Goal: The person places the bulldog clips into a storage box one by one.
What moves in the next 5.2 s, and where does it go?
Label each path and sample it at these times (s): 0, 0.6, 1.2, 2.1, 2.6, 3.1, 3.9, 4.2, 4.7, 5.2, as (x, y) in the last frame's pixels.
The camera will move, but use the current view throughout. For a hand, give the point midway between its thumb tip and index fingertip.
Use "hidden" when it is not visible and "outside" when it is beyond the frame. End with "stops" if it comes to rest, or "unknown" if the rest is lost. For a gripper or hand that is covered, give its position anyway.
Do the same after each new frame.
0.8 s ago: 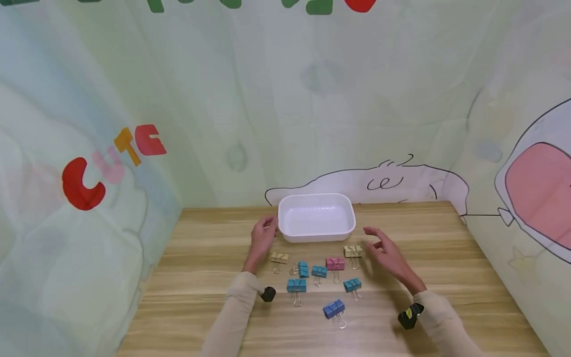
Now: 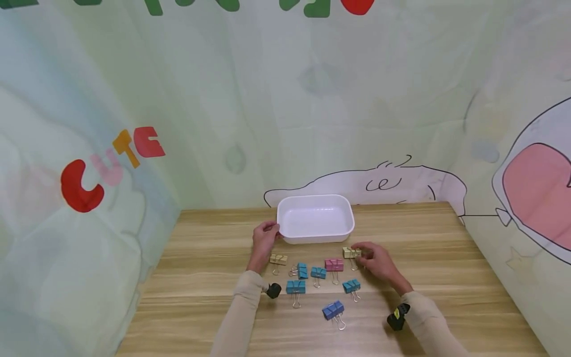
yellow bulldog clip: (352, 253) (351, 250) (339, 228) (316, 217) stops
right hand: (343, 251) (342, 248) (330, 223) (322, 202) (330, 213) (330, 243) (335, 286) (337, 284) stops

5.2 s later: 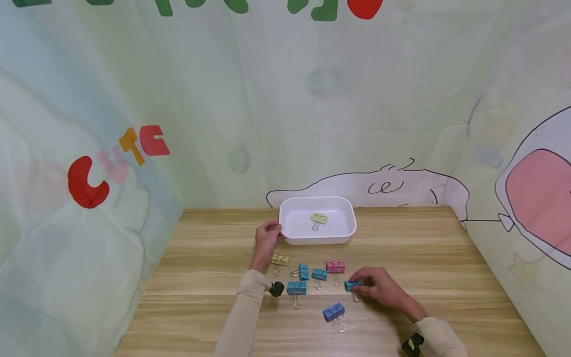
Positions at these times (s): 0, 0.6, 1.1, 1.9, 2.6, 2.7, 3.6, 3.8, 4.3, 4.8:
teal bulldog clip: (353, 286) (353, 270) (349, 242) (340, 210) (336, 227) stops
right hand: (339, 283) (339, 269) (336, 243) (327, 211) (325, 201) (325, 202) (327, 227) (328, 238) (327, 265) (327, 266)

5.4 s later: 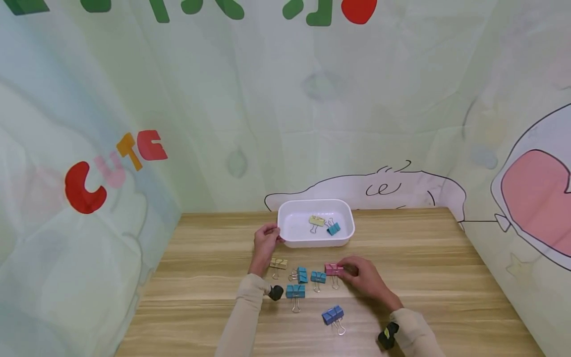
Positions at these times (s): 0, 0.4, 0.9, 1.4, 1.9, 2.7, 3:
pink bulldog clip: (334, 270) (334, 271) (334, 262) (329, 233) (321, 212) (313, 230) (313, 230)
right hand: (327, 269) (327, 270) (328, 260) (322, 234) (315, 212) (317, 207) (319, 209)

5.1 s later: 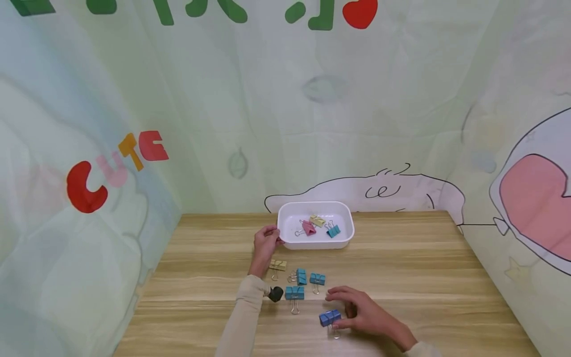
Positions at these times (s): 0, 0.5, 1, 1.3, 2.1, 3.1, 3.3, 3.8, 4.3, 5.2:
blue bulldog clip: (330, 317) (330, 316) (330, 314) (330, 309) (329, 254) (325, 212) (325, 210) (320, 234) stops
right hand: (317, 308) (316, 313) (319, 312) (318, 307) (317, 254) (314, 213) (315, 212) (318, 214) (311, 233) (310, 274)

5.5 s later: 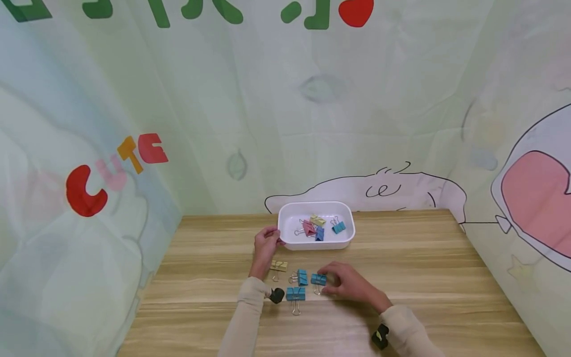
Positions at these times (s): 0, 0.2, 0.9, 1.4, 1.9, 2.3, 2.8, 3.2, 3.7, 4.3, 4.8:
teal bulldog clip: (319, 280) (319, 280) (320, 275) (323, 256) (323, 232) (329, 220) (332, 214) (334, 214) (337, 237) stops
right hand: (309, 280) (309, 280) (310, 276) (312, 257) (314, 236) (319, 223) (323, 216) (324, 215) (321, 221) (303, 245) (292, 268)

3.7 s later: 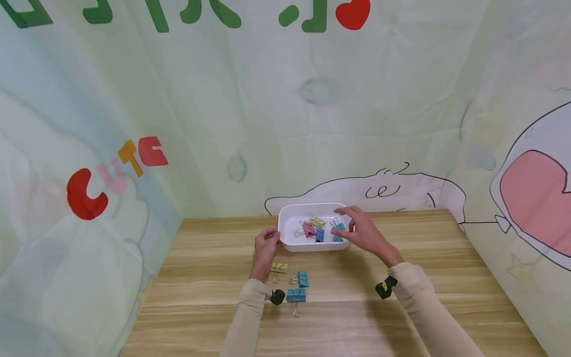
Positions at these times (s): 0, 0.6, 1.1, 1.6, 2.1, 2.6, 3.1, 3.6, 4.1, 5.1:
teal bulldog clip: (303, 279) (303, 279) (303, 279) (303, 279) (303, 279) (304, 279) (304, 279) (307, 277) (309, 269) (323, 230)
right hand: (321, 222) (303, 246) (292, 269) (288, 278) (289, 279) (289, 278) (290, 277) (292, 276) (294, 268) (310, 230)

